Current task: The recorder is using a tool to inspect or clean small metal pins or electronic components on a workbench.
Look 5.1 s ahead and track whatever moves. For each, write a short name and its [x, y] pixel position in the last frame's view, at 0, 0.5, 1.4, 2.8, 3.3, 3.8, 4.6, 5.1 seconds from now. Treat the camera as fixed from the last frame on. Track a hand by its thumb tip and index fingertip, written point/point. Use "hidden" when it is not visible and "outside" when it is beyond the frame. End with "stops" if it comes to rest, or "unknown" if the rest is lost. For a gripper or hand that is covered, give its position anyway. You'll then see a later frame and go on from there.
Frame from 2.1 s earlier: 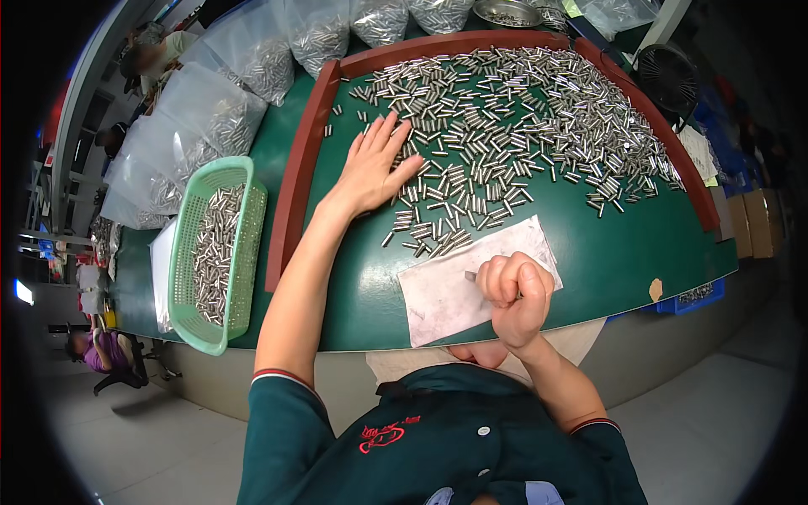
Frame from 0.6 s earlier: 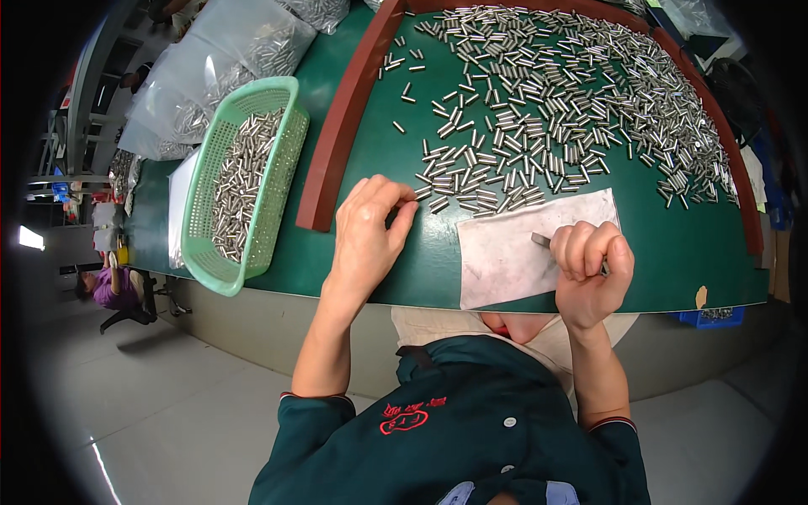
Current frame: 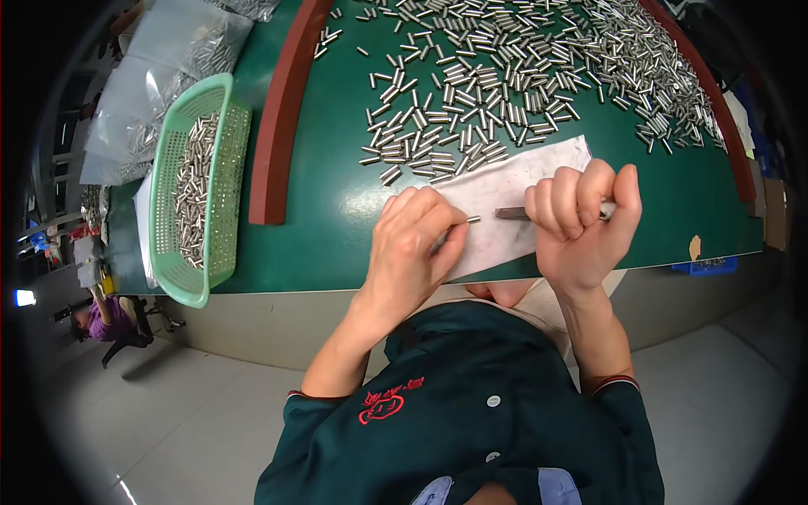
small steel pin: [471, 220] [472, 222] [455, 203] [384, 203] [377, 200] hidden hidden hidden
pair of small steel pins: [390, 175] [390, 175] [390, 175] [390, 175] [390, 175] [390, 175] [437, 201] [477, 220]
left hand: [454, 231]/[455, 227] [458, 231]/[458, 223] [448, 204]/[459, 202] [368, 179]/[392, 172] [366, 186]/[381, 175] [349, 183]/[361, 179] [424, 213]/[423, 202] [464, 237]/[464, 219]
right hand: [622, 163]/[589, 221] [602, 156]/[563, 224] [592, 156]/[566, 215] [593, 155]/[570, 211] [591, 154]/[571, 211] [593, 156]/[573, 209] [588, 155]/[569, 213] [594, 160]/[572, 215]

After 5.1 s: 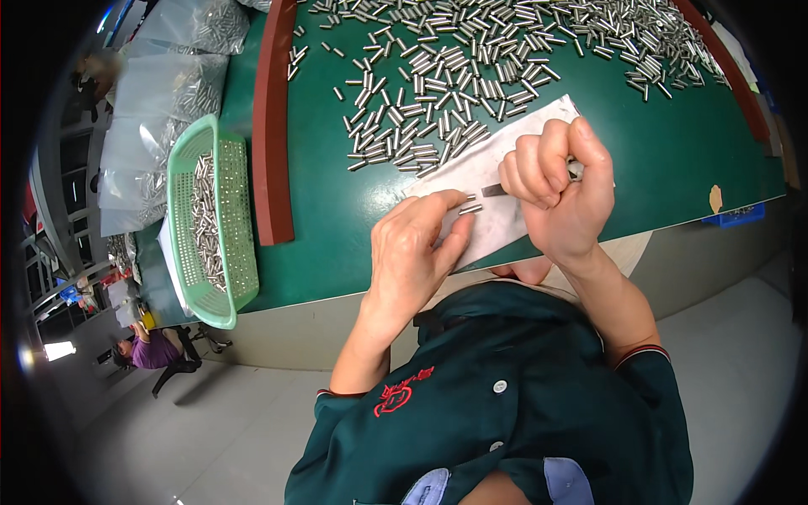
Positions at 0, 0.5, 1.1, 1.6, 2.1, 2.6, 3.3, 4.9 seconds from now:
pair of small steel pins: [468, 205] [467, 201] [468, 200] [469, 184] [455, 176] [473, 190] [396, 208] [436, 207]
left hand: [459, 224]/[455, 206] [456, 218]/[454, 206] [457, 214]/[455, 202] [462, 195]/[454, 193] [455, 182]/[474, 172] [475, 197]/[490, 187] [392, 170]/[403, 199] [420, 200]/[440, 200]

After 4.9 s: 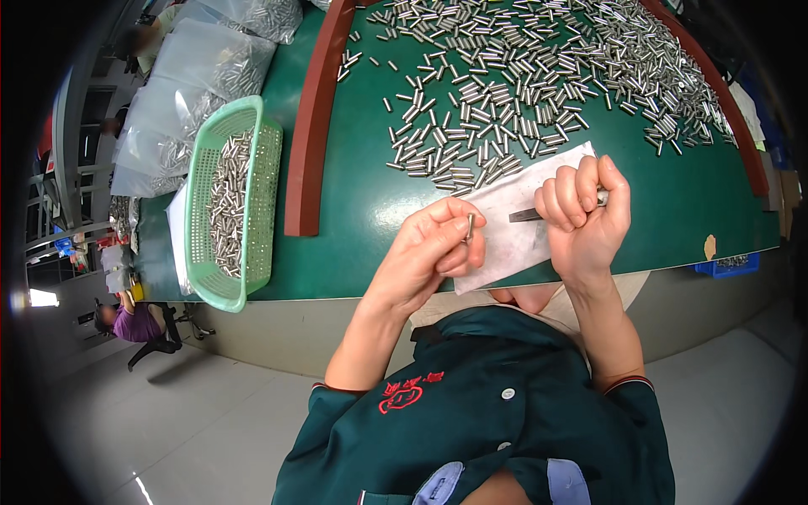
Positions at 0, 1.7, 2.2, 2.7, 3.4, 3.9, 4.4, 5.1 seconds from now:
pair of small steel pins: [470, 227] [325, 232] hidden hidden hidden hidden hidden hidden
small steel pin: hidden [378, 182] [393, 169] [390, 156] [405, 169] [429, 188] [478, 224] [498, 232]
left hand: [456, 219]/[473, 221] [315, 176]/[321, 170] [389, 175]/[372, 181] [388, 167]/[377, 168] [397, 175]/[399, 179] [419, 191]/[429, 181] [473, 231]/[467, 228] [486, 239]/[479, 240]

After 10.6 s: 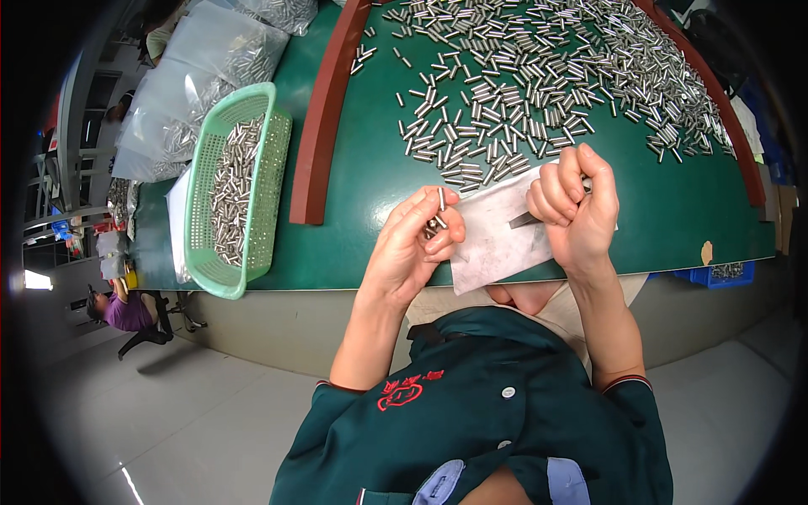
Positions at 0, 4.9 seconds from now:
left hand: [432, 195]/[452, 202] [412, 151]/[409, 139]

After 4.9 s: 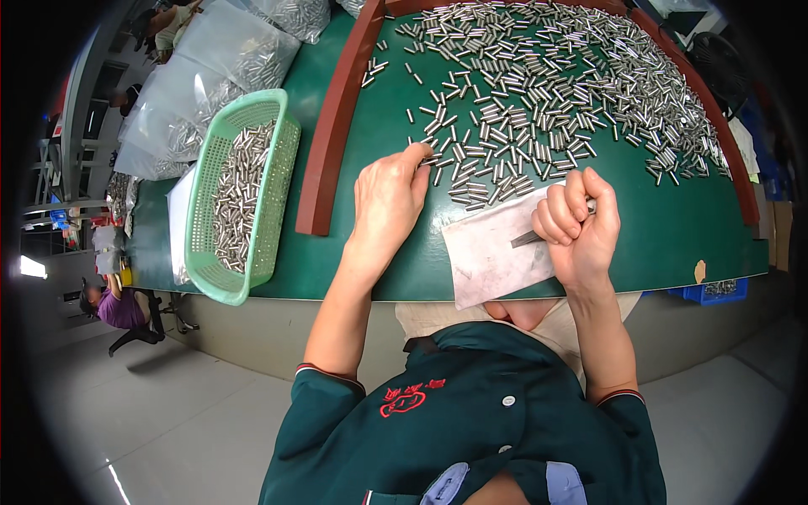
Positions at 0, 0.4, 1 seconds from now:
pair of small steel pins: [428, 159] [437, 159] [467, 228]
left hand: [421, 167]/[419, 156] [424, 167]/[422, 165] [461, 234]/[474, 231]

